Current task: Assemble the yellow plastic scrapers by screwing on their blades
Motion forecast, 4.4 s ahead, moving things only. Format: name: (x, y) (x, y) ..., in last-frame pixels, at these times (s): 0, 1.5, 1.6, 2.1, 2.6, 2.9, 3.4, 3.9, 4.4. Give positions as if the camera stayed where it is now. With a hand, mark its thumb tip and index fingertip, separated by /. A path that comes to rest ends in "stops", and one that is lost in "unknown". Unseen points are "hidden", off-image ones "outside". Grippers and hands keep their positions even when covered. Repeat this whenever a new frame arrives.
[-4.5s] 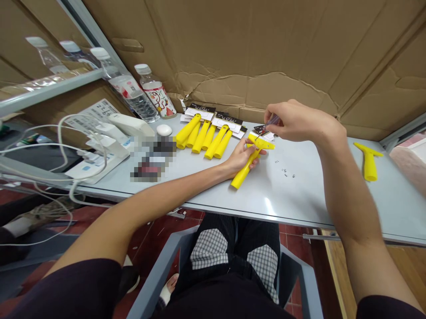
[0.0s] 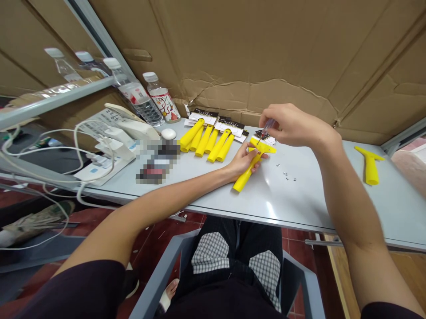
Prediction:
right hand: (265, 131)/(262, 131) (271, 130)/(270, 130) (269, 128)/(272, 130) (270, 134)/(268, 131) (270, 128)/(271, 130) (265, 131)/(267, 131) (269, 134)/(267, 131) (268, 134)/(272, 131) (270, 134)/(271, 130)

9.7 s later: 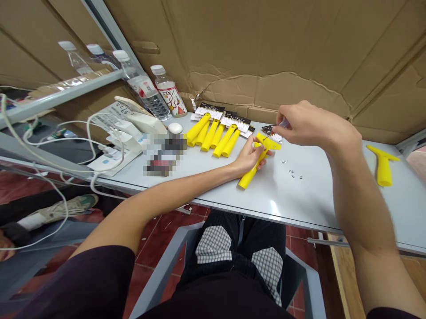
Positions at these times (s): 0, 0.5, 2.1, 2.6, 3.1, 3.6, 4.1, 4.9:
small screwdriver: (278, 127) (278, 126) (279, 129) (281, 131) (286, 136) (305, 140) (309, 144) (307, 147)
right hand: (277, 130)/(280, 129) (273, 127)/(282, 130) (279, 137)/(279, 135) (272, 135)/(282, 133) (285, 143)/(283, 143) (305, 145)/(304, 144) (310, 148)/(309, 147) (309, 150)/(309, 149)

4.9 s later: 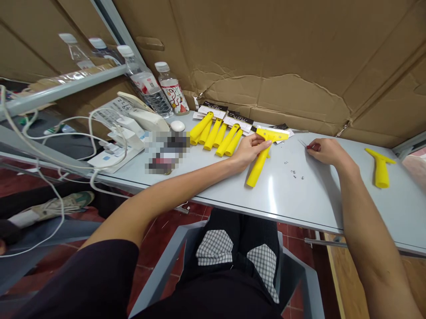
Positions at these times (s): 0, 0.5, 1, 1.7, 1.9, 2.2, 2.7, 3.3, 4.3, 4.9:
yellow plastic scraper: (262, 157) (263, 159) (270, 162) (285, 149) (310, 133) (313, 136) (315, 135) (314, 136) (319, 129) (302, 132)
small screwdriver: (308, 148) (307, 148) (309, 146) (314, 153) (316, 155) (316, 155) (316, 155) (316, 155) (316, 155) hidden
black and white packaging card: (280, 128) (280, 128) (280, 128) (280, 128) (280, 128) (286, 132) (283, 129) (281, 128) (285, 129) (279, 141)
left hand: (272, 142)/(268, 141) (275, 144)/(268, 141) (270, 143)/(267, 143) (265, 131)/(260, 127) (261, 122)/(259, 117) (280, 140)/(275, 128) (270, 137)/(274, 123) (268, 131)/(267, 118) (267, 137)/(267, 130) (268, 142)/(274, 134)
right hand: (309, 152)/(309, 150) (308, 151)/(309, 150) (307, 144)/(308, 144) (279, 148)/(282, 149) (304, 132)/(307, 134) (309, 131)/(312, 134) (309, 131)/(313, 135) (306, 132)/(313, 135) (322, 120)/(321, 127) (302, 126)/(298, 133)

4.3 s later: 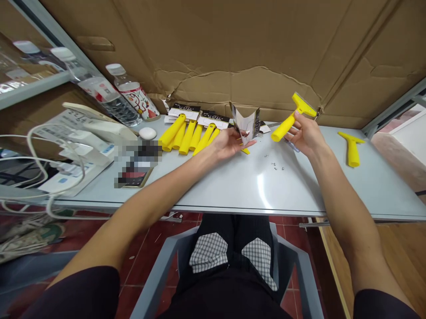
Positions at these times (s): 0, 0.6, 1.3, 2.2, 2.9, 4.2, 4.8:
yellow plastic scraper: (291, 120) (273, 124) (267, 131) (269, 130) (269, 131) (249, 160) (254, 154)
black and white packaging card: (245, 124) (244, 137) (247, 151) (246, 146) (260, 154) (250, 139) (237, 132)
left hand: (243, 133)/(242, 127) (245, 138)/(250, 129) (247, 133)/(245, 131) (253, 126)/(248, 133) (263, 157)/(259, 149) (258, 139)/(248, 125) (247, 128)/(233, 124)
right hand: (291, 111)/(293, 117) (271, 119)/(271, 125) (265, 124)/(267, 129) (263, 123)/(270, 128) (265, 128)/(268, 129) (265, 126)/(260, 133) (251, 151)/(254, 130)

